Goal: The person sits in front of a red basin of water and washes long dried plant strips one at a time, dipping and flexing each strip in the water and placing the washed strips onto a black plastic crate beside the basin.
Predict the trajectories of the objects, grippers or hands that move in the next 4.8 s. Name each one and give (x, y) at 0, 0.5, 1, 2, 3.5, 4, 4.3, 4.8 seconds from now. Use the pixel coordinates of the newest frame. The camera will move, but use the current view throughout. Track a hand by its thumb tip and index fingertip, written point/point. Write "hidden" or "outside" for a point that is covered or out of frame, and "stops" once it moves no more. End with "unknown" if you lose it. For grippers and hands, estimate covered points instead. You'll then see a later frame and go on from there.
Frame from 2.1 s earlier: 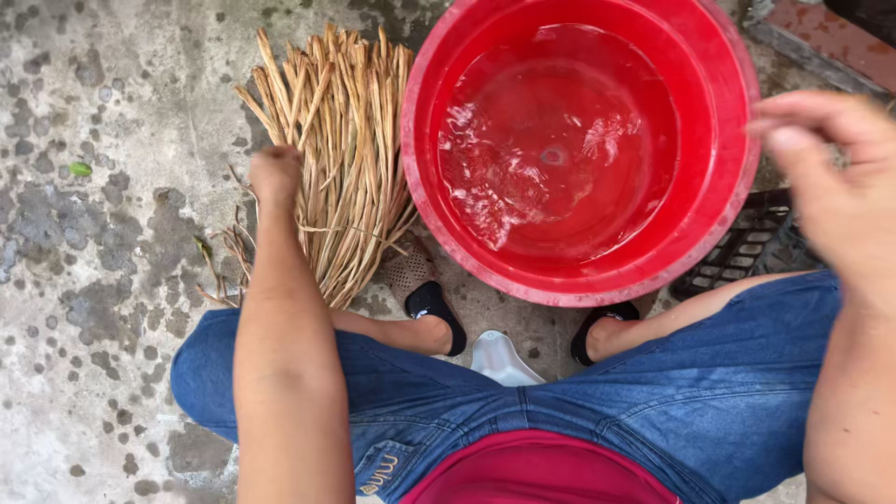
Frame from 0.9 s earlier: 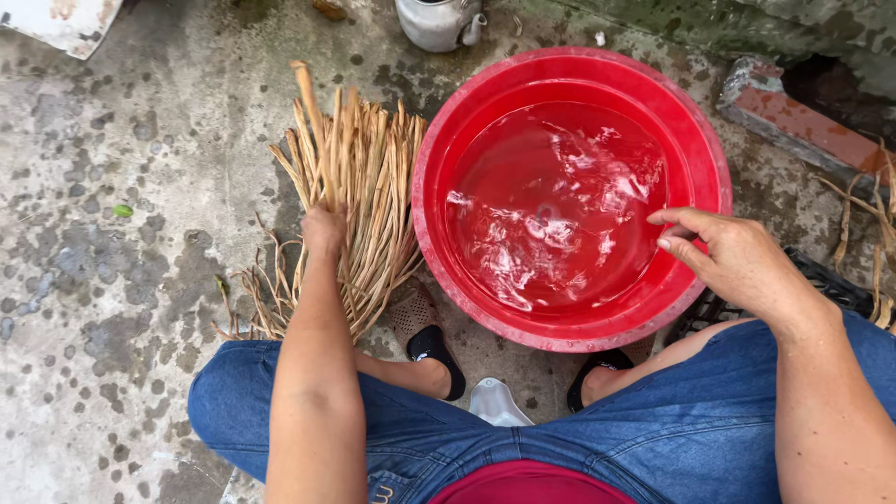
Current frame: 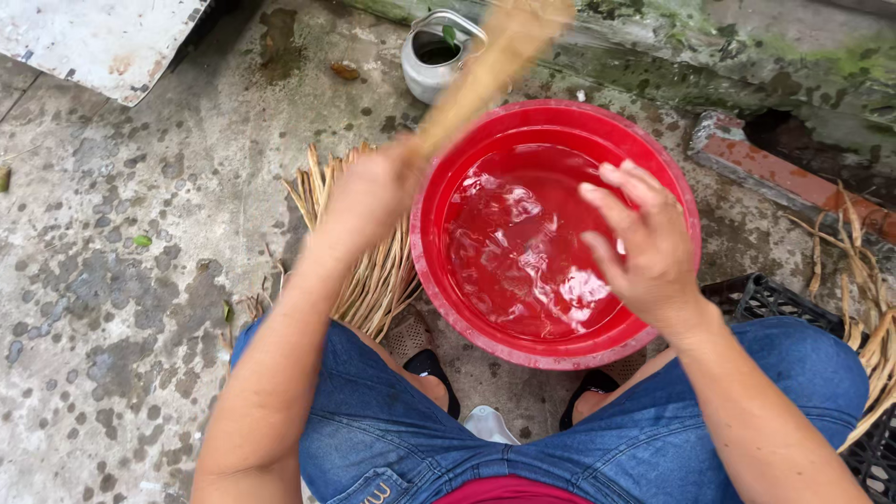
bunch of dried plant strips: (413, 154) (487, 192) (592, 185) (515, 222) (564, 199) (586, 241) (563, 232) (557, 198)
left hand: (427, 157)/(425, 143) (395, 250)/(405, 238) (310, 263)/(305, 255) (427, 278)/(415, 242) (535, 243)/(544, 261) (533, 266)/(522, 279) (432, 242)/(436, 258) (343, 231)/(357, 240)
right hand: (587, 235)/(588, 192) (664, 166)/(661, 166) (796, 163)/(779, 159) (522, 289)/(532, 283) (532, 236)/(513, 242) (626, 202)/(613, 203) (709, 194)/(693, 188) (803, 161)/(783, 162)

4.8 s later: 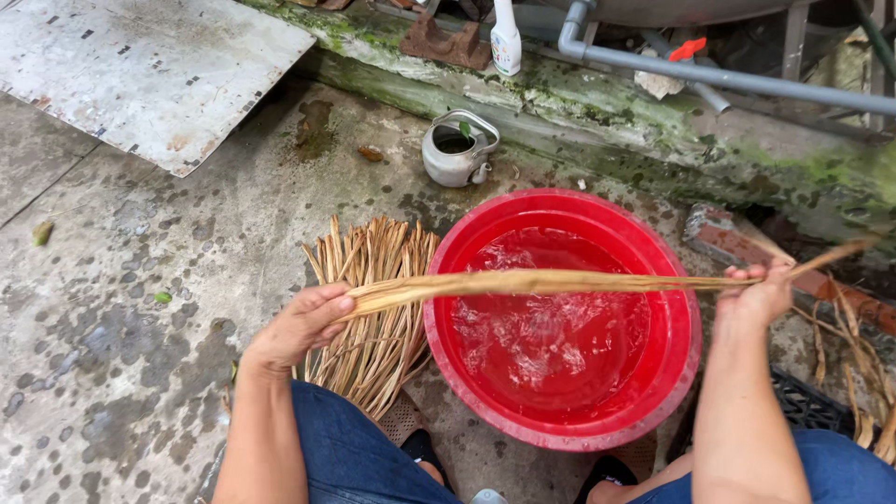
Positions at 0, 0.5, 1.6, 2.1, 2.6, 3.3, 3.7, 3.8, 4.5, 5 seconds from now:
bunch of dried plant strips: (560, 283) (536, 285) (537, 304) (542, 310) (545, 328) (531, 330) (529, 302) (537, 301) (608, 360) (550, 342)
left hand: (364, 306)/(376, 315) (464, 336)/(460, 332) (432, 325)/(434, 343) (451, 356)/(456, 346) (440, 365)/(442, 359) (412, 372)/(415, 361) (397, 350)/(399, 340) (396, 354)/(399, 343) (432, 404)/(438, 391) (386, 372)/(392, 367)
right hand: (786, 259)/(768, 259) (519, 300)/(491, 315) (556, 304)/(536, 318) (482, 327)/(481, 353) (541, 318)/(533, 330) (662, 297)/(671, 291) (688, 268)/(680, 254) (699, 266)/(697, 262) (890, 302)/outside outside

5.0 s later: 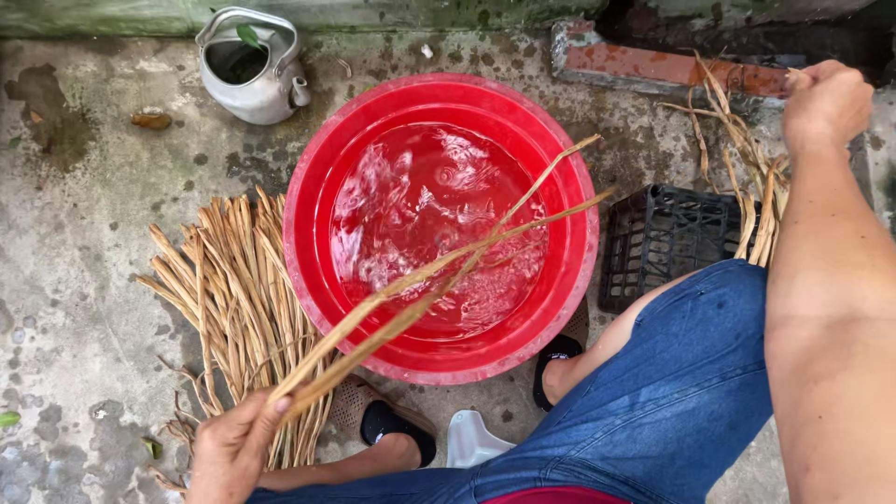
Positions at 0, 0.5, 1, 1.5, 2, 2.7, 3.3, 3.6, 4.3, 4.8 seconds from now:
bunch of dried plant strips: (448, 269) (433, 256) (438, 277) (403, 264) (410, 274) (402, 305) (470, 236) (449, 265) (375, 293) (431, 285)
left hand: (284, 402)/(290, 389) (324, 354)/(328, 362) (340, 406)/(340, 397) (204, 426)/(219, 419) (401, 407)/(397, 401) (281, 390)/(273, 399) (290, 312)/(269, 278) (391, 333)/(381, 318) (374, 263)/(384, 258) (434, 302)/(442, 326)
right hand: (805, 79)/(807, 77) (467, 191)/(462, 203) (430, 241)/(425, 260) (555, 166)/(533, 185) (380, 310)/(379, 289) (471, 220)/(514, 194) (478, 260)/(483, 239) (432, 311)/(431, 308) (421, 251)/(410, 265) (453, 223)/(448, 249)

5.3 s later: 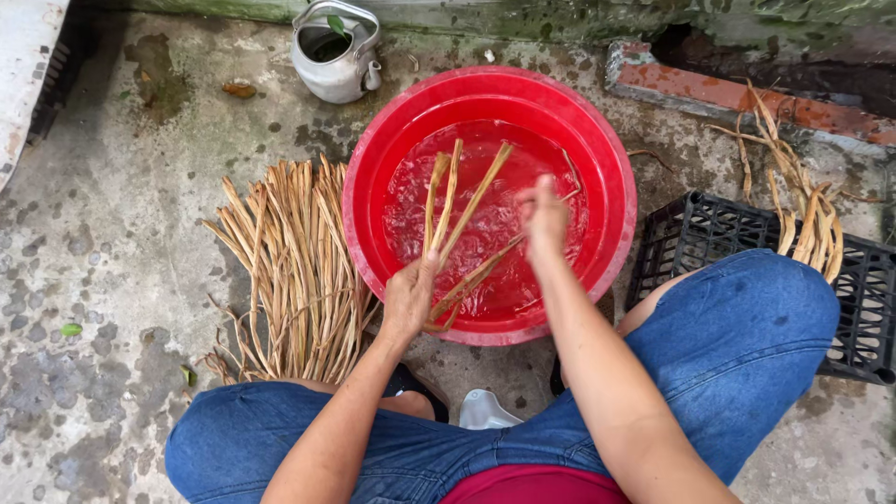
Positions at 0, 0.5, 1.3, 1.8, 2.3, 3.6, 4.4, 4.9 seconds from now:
bunch of dried plant strips: (445, 252) (470, 256) (467, 251) (451, 250) (475, 273) (441, 250) (470, 172) (497, 174)
left hand: (435, 250)/(443, 258) (466, 280)/(468, 274) (462, 280)/(457, 273) (440, 277)/(440, 276) (481, 303)/(467, 310) (427, 255)/(437, 267) (414, 257)/(410, 236) (435, 247)/(433, 228)
right hand: (547, 180)/(520, 201) (504, 197)/(493, 220) (469, 212)/(464, 230) (555, 171)/(543, 170) (490, 231)/(483, 233) (497, 218)/(501, 155) (509, 253)/(505, 238) (586, 165)/(582, 166)

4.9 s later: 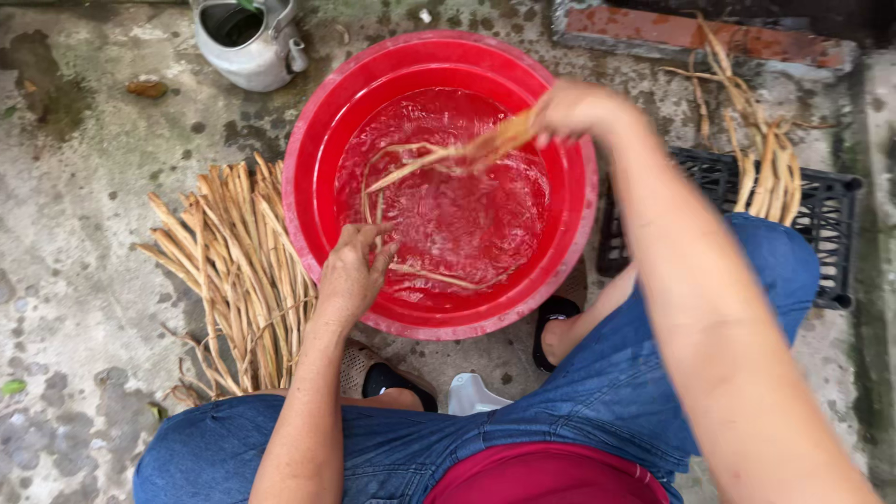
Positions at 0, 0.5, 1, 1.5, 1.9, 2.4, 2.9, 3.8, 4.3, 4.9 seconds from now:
bunch of dried plant strips: (448, 154) (615, 52) (844, 142) (738, 118) (889, 231) (747, 244) hidden hidden hidden hidden
bunch of dried plant strips: hidden hidden hidden hidden hidden hidden hidden (260, 267) (205, 247) (341, 208)
left hand: (391, 249)/(386, 227) (395, 252)/(393, 229) (397, 264)/(392, 247) (393, 274)/(386, 253) (392, 280)/(386, 260) (382, 268)/(377, 247) (206, 264)/(199, 260) (296, 275)/(280, 282) (207, 254)/(213, 248) (363, 218)/(362, 204)
right hand: (540, 134)/(537, 135) outside outside outside (882, 283)/(886, 264) (696, 348)/(718, 341) (639, 127)/(636, 96) (491, 155)/(480, 139) (492, 178)/(475, 159) (450, 167)/(436, 141)

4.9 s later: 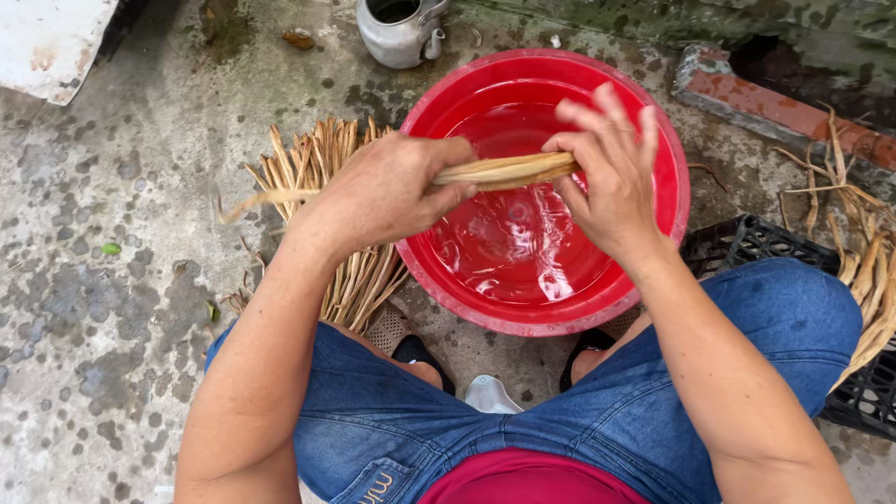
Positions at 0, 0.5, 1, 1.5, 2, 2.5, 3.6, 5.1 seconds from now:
bunch of dried plant strips: (448, 176) (501, 119) (508, 151) (496, 172) (514, 171) (556, 228) (485, 181) (487, 226)
left hand: (470, 187)/(471, 176) (441, 209)/(445, 183) (462, 255)/(465, 234) (481, 283)/(478, 267) (479, 228)/(464, 226) (499, 286)/(489, 292) (467, 252)/(470, 268) (463, 274)/(464, 279)
right hand: (551, 173)/(550, 145) (553, 216)/(585, 196) (514, 248)/(510, 246) (497, 271)/(496, 275) (478, 230)/(467, 236) (552, 217)/(538, 216) (460, 234)/(460, 258) (501, 221)/(492, 233)

